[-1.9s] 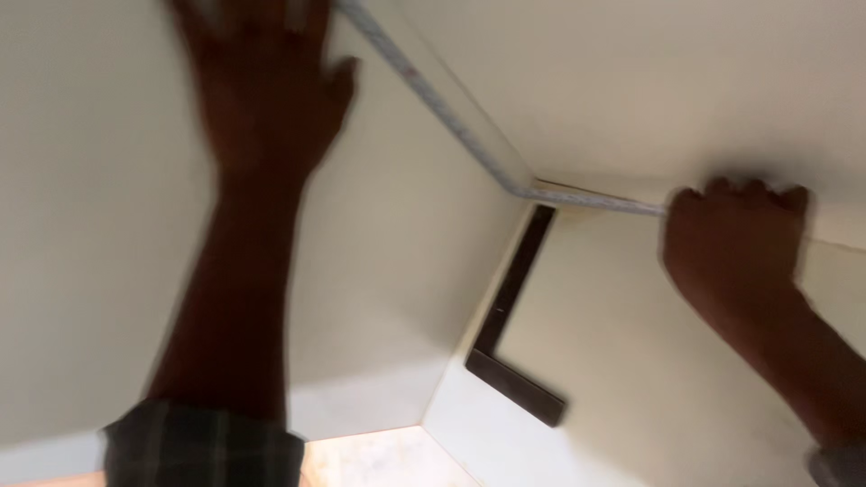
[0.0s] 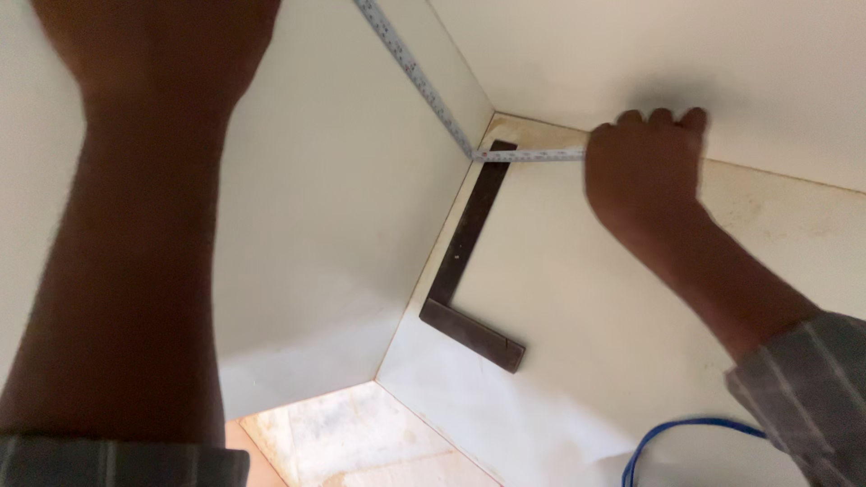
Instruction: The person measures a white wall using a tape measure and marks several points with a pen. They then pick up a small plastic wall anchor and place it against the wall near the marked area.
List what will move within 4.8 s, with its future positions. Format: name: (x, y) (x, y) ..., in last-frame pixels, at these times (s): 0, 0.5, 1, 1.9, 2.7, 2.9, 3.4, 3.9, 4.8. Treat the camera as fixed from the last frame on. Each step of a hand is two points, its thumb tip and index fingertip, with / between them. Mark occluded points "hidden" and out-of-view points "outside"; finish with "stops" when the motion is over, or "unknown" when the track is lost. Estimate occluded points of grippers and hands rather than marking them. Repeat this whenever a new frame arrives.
red and grey tape measure: (541, 156) (581, 204) (755, 432) outside outside outside outside outside outside
right hand: (615, 162)/(627, 168) (640, 222)/(679, 235) (703, 388)/(715, 397) outside outside/(638, 484) outside outside unknown

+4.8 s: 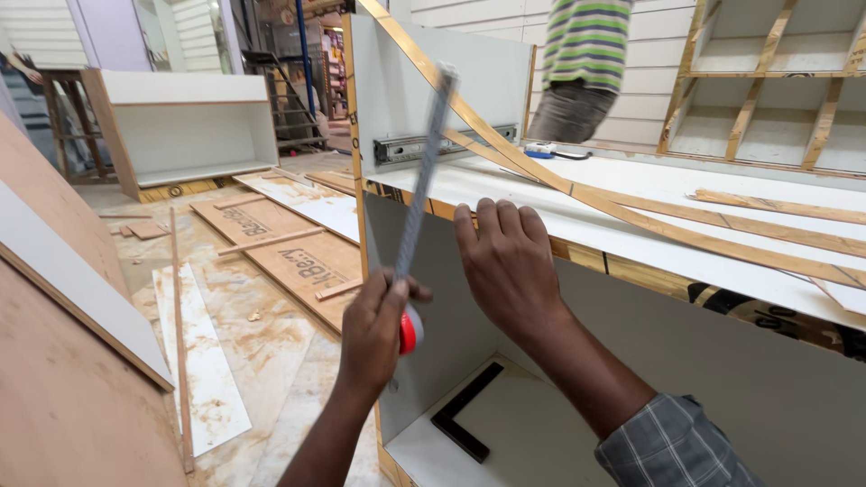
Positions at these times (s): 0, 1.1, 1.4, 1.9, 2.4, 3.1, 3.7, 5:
red and grey tape measure: (409, 331) (363, 344) (327, 353) (310, 370) (284, 433) outside outside outside
black L-shaped try square: (459, 403) (459, 403) (459, 403) (459, 403) (459, 403) (459, 403) (360, 394) (407, 405)
left hand: (398, 280)/(416, 288) (355, 294)/(371, 301) (316, 302)/(334, 307) (285, 330)/(305, 331) (265, 389)/(284, 392) (257, 469)/(265, 468) outside outside
right hand: (481, 241)/(473, 205) (521, 209)/(545, 157) (535, 193)/(570, 137) unknown

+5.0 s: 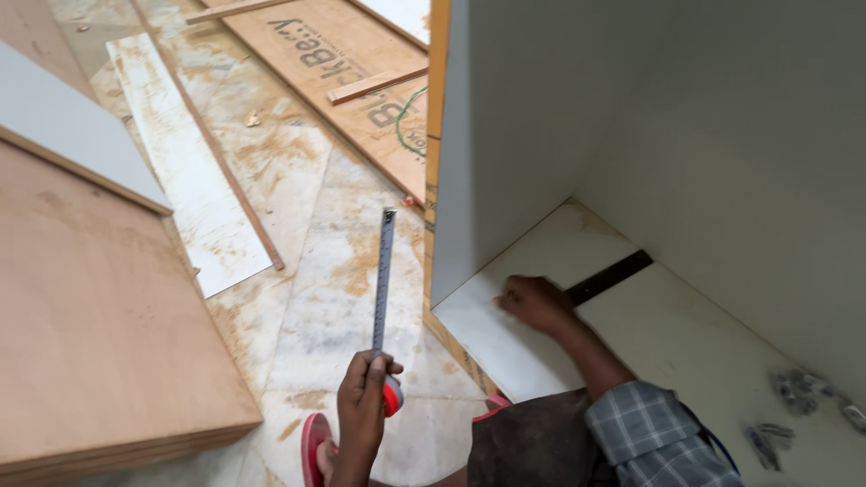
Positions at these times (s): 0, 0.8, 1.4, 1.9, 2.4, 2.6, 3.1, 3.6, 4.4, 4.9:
red and grey tape measure: (391, 396) (395, 386) (386, 375) (389, 370) (364, 333) (363, 329) (348, 338) (356, 363) (363, 367) (331, 324)
left hand: (377, 359)/(391, 361) (379, 348)/(396, 351) (375, 335)/(387, 337) (375, 332)/(386, 321) (348, 305)/(360, 295) (346, 298)/(359, 289) (318, 310)/(335, 301) (336, 338)/(343, 316) (349, 341)/(366, 334) (285, 304)/(307, 280)
right hand: (501, 305)/(514, 301) (465, 336)/(468, 323) (451, 325)/(452, 313) (427, 315)/(427, 305) (406, 263)/(382, 281) (403, 261)/(377, 274) (373, 284)/(360, 287) (354, 325)/(351, 321) (357, 312)/(353, 314) (363, 272)/(353, 253)

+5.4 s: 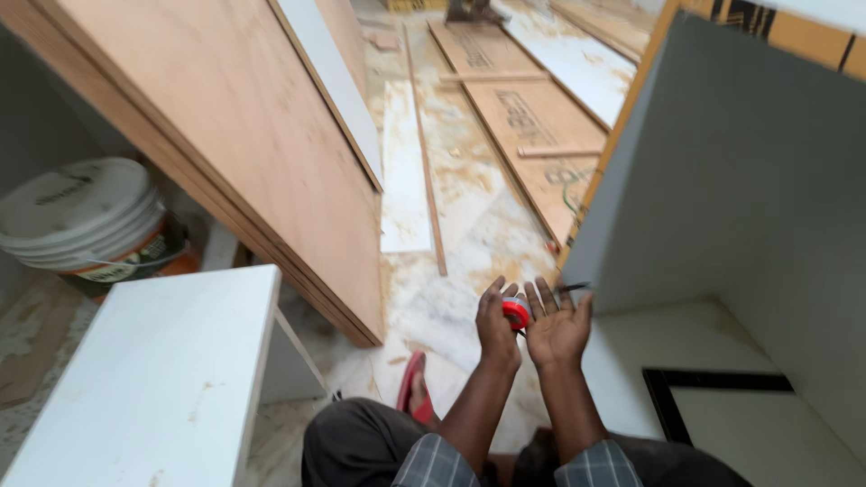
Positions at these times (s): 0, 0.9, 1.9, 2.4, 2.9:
red and grey tape measure: (516, 313) (481, 423) (467, 390) (465, 405) (426, 366)
black pen: (574, 287) (574, 287) (465, 329) (438, 339) (573, 324)
left hand: (493, 289)/(503, 278) (472, 395)/(474, 405) (474, 388)/(479, 383) (469, 402)/(468, 384) (421, 363)/(421, 362)
right hand: (588, 290)/(552, 277) (550, 342)/(566, 323) (518, 393)/(513, 390) (480, 402)/(491, 405) (593, 356)/(598, 358)

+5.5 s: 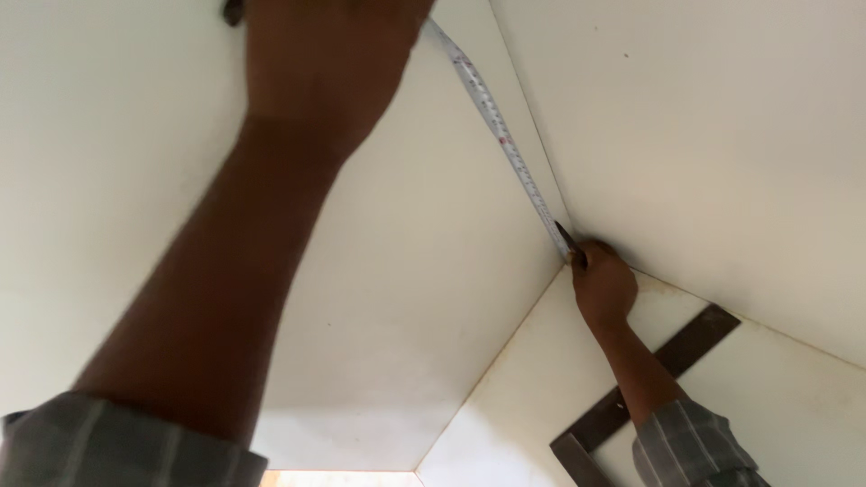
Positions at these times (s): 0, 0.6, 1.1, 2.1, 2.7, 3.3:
red and grey tape measure: (467, 74) (464, 62) (481, 68) (490, 60) (493, 52) (495, 51)
black pen: (570, 243) (599, 249) (634, 192) (582, 198) (570, 193) (574, 190)
right hand: (576, 254)/(580, 251) (579, 252)/(583, 265) (600, 163)/(565, 154) (570, 175)/(563, 159) (553, 172)/(550, 156) (564, 167)/(553, 160)

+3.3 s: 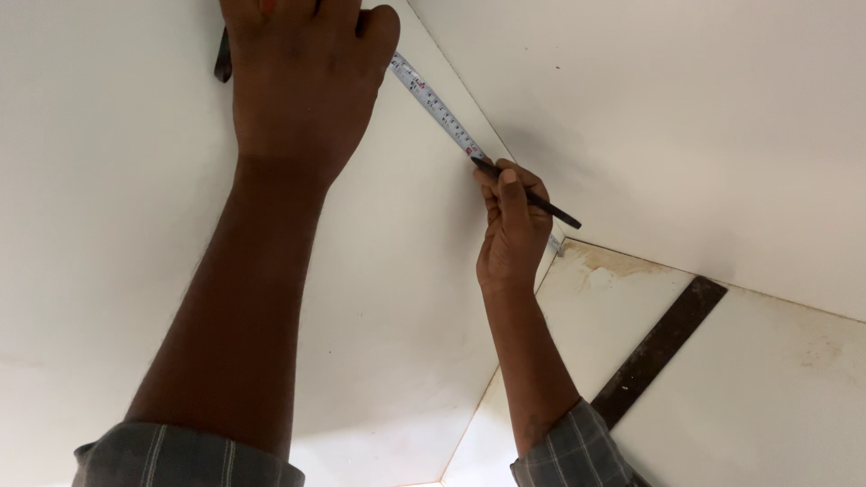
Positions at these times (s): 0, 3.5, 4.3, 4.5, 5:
red and grey tape measure: (413, 81) hidden (420, 55) stops

